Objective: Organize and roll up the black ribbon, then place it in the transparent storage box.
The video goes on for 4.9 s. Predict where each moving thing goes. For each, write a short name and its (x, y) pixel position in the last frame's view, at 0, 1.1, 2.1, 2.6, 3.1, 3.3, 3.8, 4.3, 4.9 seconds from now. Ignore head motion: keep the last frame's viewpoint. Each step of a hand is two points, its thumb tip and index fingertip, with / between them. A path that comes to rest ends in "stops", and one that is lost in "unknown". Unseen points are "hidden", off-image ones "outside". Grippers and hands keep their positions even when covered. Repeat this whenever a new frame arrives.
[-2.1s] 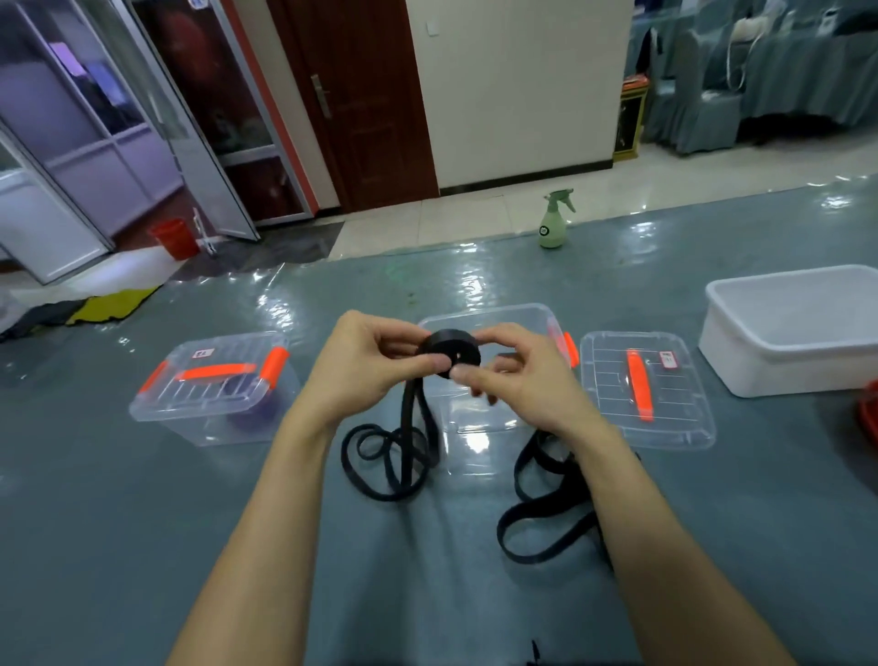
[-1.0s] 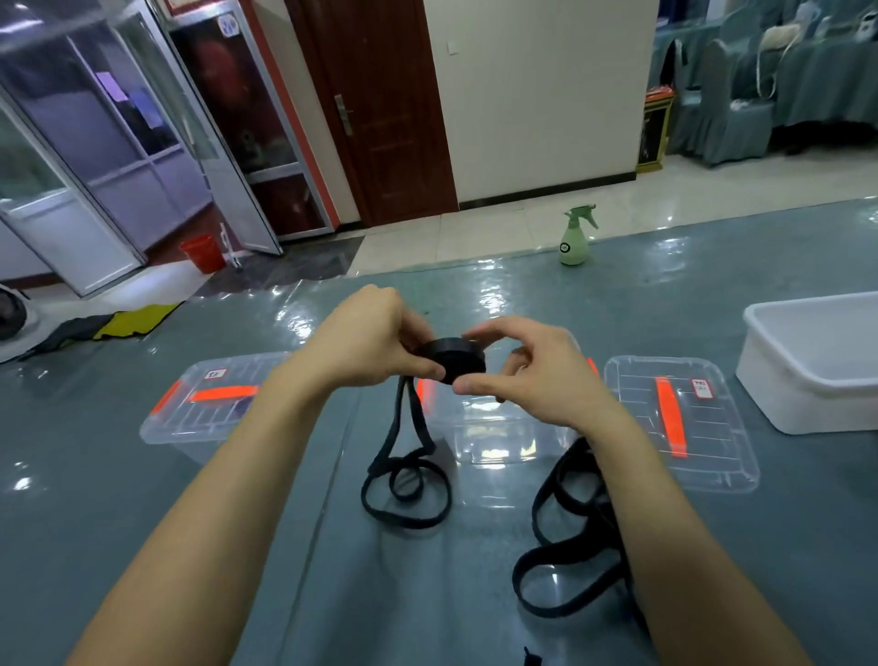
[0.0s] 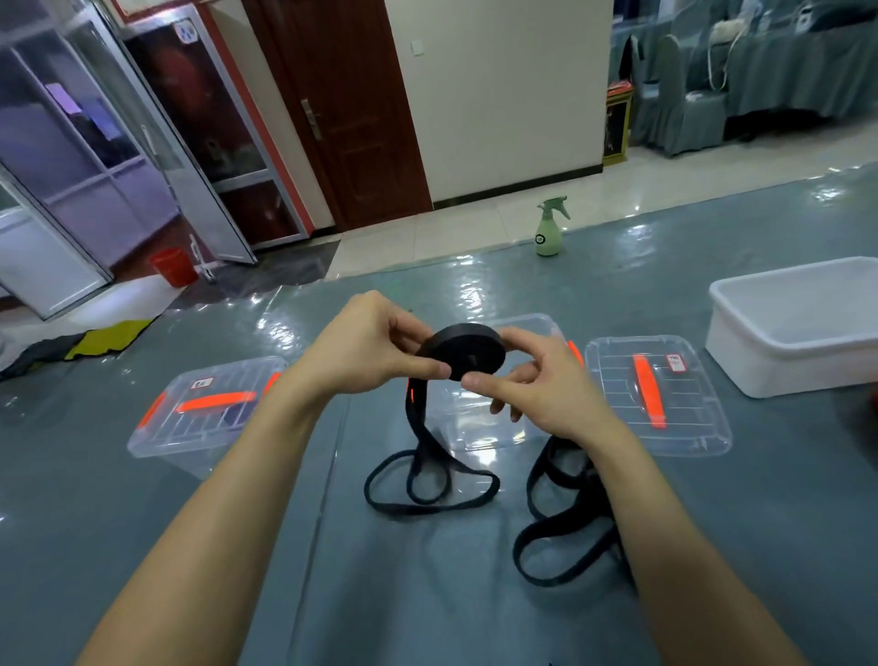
narrow black ribbon: (462, 352) (461, 354) (466, 364) (452, 372) (442, 386) (436, 396) (448, 332) (457, 344) (460, 352)
left hand: (448, 370)/(450, 353) (442, 371)/(443, 347) (447, 377)/(443, 343) (430, 384)/(419, 353) (429, 398)/(423, 374) (422, 401)/(417, 379) (422, 325)/(425, 292) (424, 338)/(422, 309) (425, 349)/(413, 322)
right hand: (464, 379)/(471, 345) (470, 370)/(467, 351) (476, 372)/(476, 354) (467, 377)/(466, 359) (446, 396)/(450, 361) (438, 406)/(444, 385) (462, 336)/(464, 312) (475, 348)/(477, 324) (476, 353)/(474, 330)

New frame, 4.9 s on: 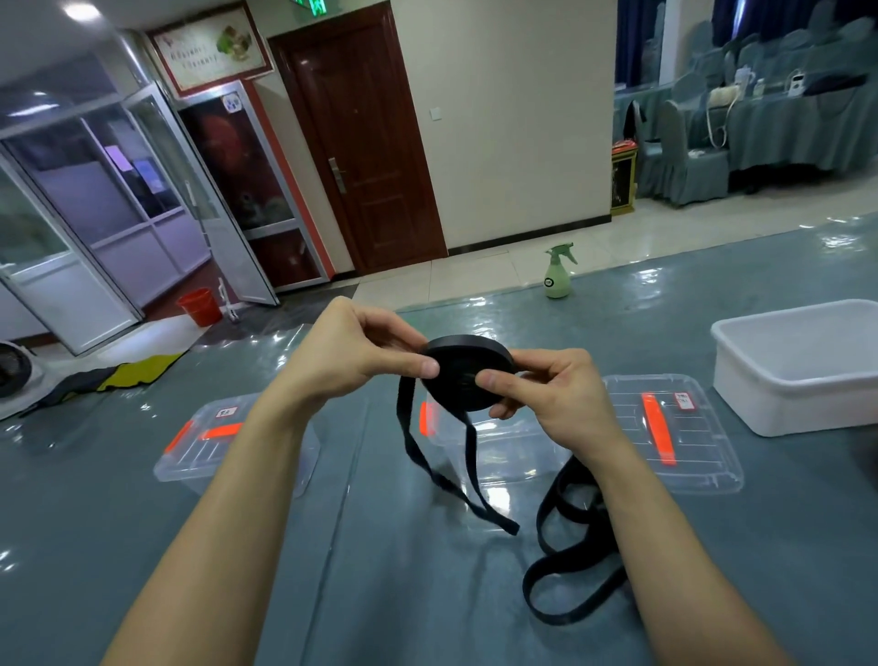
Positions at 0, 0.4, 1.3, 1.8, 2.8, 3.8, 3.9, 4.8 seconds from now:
narrow black ribbon: (468, 373) (470, 374) (451, 407) (440, 421) (451, 403) (432, 434) (436, 425) (422, 444)
left hand: (437, 368)/(427, 346) (444, 374)/(433, 350) (427, 407)/(427, 386) (423, 415)/(429, 397) (427, 402)/(423, 385) (422, 423)/(424, 407) (428, 416)/(431, 399) (409, 441)/(408, 418)
right hand: (482, 375)/(481, 355) (485, 374)/(482, 358) (459, 403)/(467, 373) (436, 430)/(442, 408) (455, 423)/(458, 407) (426, 440)/(435, 424) (431, 429)/(438, 420) (426, 449)/(432, 426)

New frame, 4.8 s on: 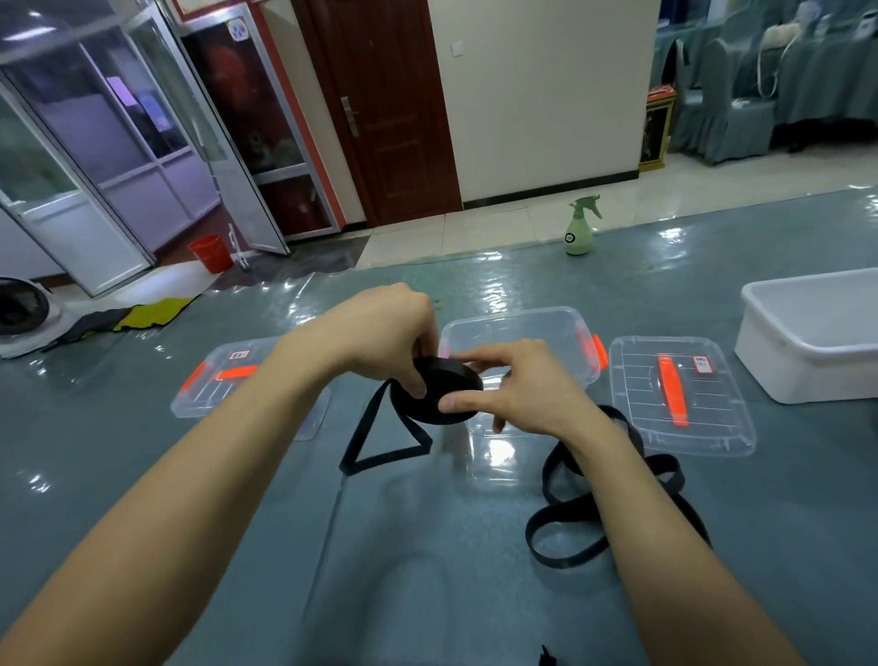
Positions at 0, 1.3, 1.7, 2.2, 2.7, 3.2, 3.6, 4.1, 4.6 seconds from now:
narrow black ribbon: (436, 391) (443, 405) (446, 381) (456, 379) (499, 367) (462, 370) (401, 365) (327, 363) (302, 397)
left hand: (423, 388)/(422, 366) (429, 396)/(435, 379) (431, 381)/(426, 366) (435, 385)/(438, 364) (400, 395)/(393, 382) (367, 468)/(358, 446) (374, 362)/(376, 345) (314, 361)/(316, 348) (295, 387)/(296, 376)
right hand: (441, 396)/(447, 375) (439, 408)/(447, 400) (450, 386)/(456, 370) (449, 410)/(467, 332) (485, 398)/(516, 325) (454, 405)/(466, 328) (405, 398)/(398, 325) (336, 366)/(352, 325) (309, 395)/(319, 391)

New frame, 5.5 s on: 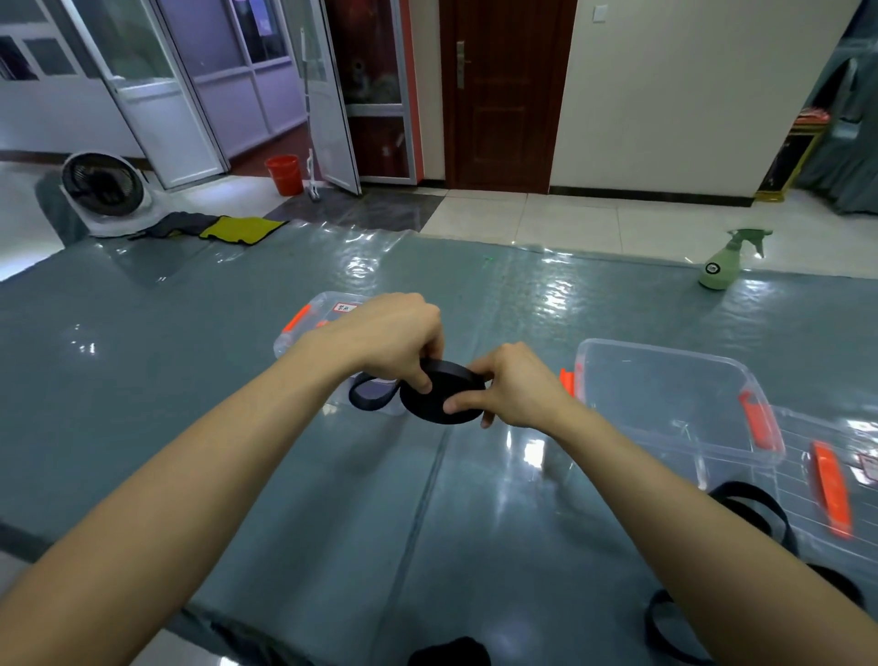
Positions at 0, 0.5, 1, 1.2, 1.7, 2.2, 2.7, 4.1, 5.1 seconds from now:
narrow black ribbon: (442, 391) (439, 403) (469, 377) (477, 367) (517, 343) (505, 367) (544, 356) (631, 417) (618, 438)
left hand: (423, 384)/(412, 369) (421, 395)/(409, 376) (429, 349)/(424, 331) (435, 335)/(423, 326) (475, 335)/(472, 307) (477, 353)/(485, 322) (526, 331)/(532, 304) (634, 425)/(626, 397) (612, 442)/(602, 418)
right hand: (447, 405)/(460, 397) (443, 406)/(452, 396) (479, 375)/(480, 372) (492, 367)/(490, 365) (536, 345)/(528, 350) (538, 351)/(536, 354) (560, 365)/(558, 363) (628, 435)/(670, 407) (620, 448)/(647, 427)

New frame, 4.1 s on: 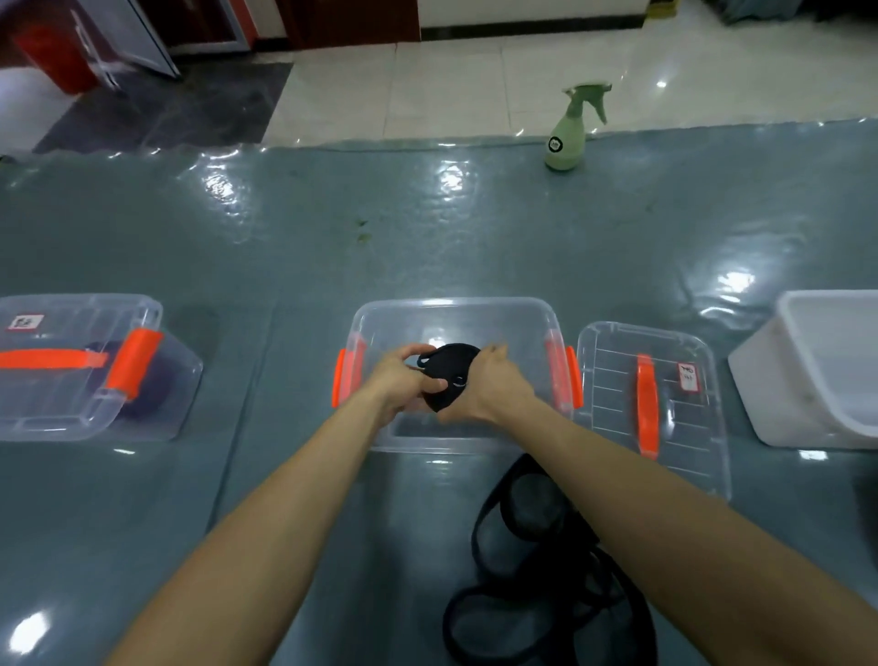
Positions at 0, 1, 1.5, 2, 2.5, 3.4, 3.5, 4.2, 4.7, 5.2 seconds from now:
narrow black ribbon: (449, 375) (447, 391) (458, 395) (459, 394) (444, 402) stops
wide black ribbon: (551, 563) (551, 563) (551, 563) (551, 563) (552, 590) (298, 655) (308, 632) outside (318, 663) (290, 653)
left hand: (441, 395)/(437, 356) (433, 406)/(425, 377) (444, 402)/(428, 364) (446, 363)/(435, 360) (477, 585)/(482, 562) outside/(301, 610) outside/(366, 605) (216, 494)/(237, 518) (291, 659)/(322, 601) (250, 483)/(219, 488)
right hand: (432, 412)/(487, 357) (436, 417)/(472, 377) (486, 411)/(487, 401) (611, 515)/(635, 483) (610, 630)/(625, 548) (417, 568)/(419, 530) (444, 580)/(446, 542) (269, 602)/(287, 487) (369, 608)/(375, 615) (427, 621)/(443, 625)

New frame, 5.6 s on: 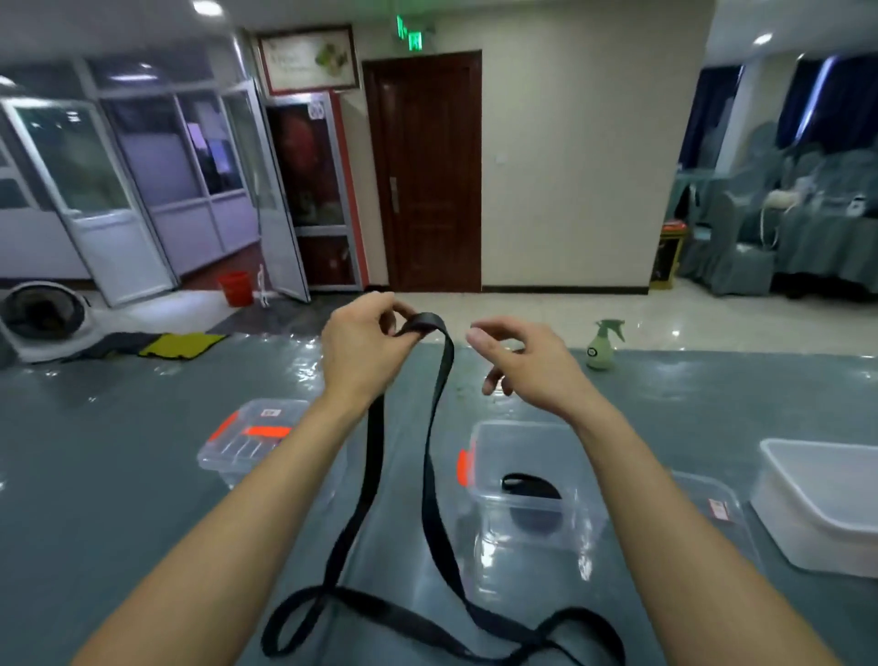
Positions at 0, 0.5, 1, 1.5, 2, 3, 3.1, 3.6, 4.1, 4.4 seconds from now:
wide black ribbon: (425, 508) (405, 258) (258, 217) (330, 392) (431, 526) (485, 560) (491, 568) (488, 580) (503, 578) (533, 555)
left hand: (426, 323)/(412, 317) (362, 140)/(348, 147) (347, 54)/(356, 84) (393, 313)/(409, 295) (476, 458)/(476, 439) (533, 536)/(534, 502) (539, 541)/(539, 502) (532, 559)/(541, 530) (534, 546)/(541, 496) (567, 523)/(567, 474)
right hand: (470, 332)/(469, 331) (359, 131)/(371, 138) (411, 17)/(417, 36) (450, 261)/(445, 271) (520, 433)/(498, 430) (552, 538)/(562, 518) (561, 531)/(566, 510) (542, 571)/(540, 536) (544, 550)/(550, 518) (577, 510)/(580, 479)

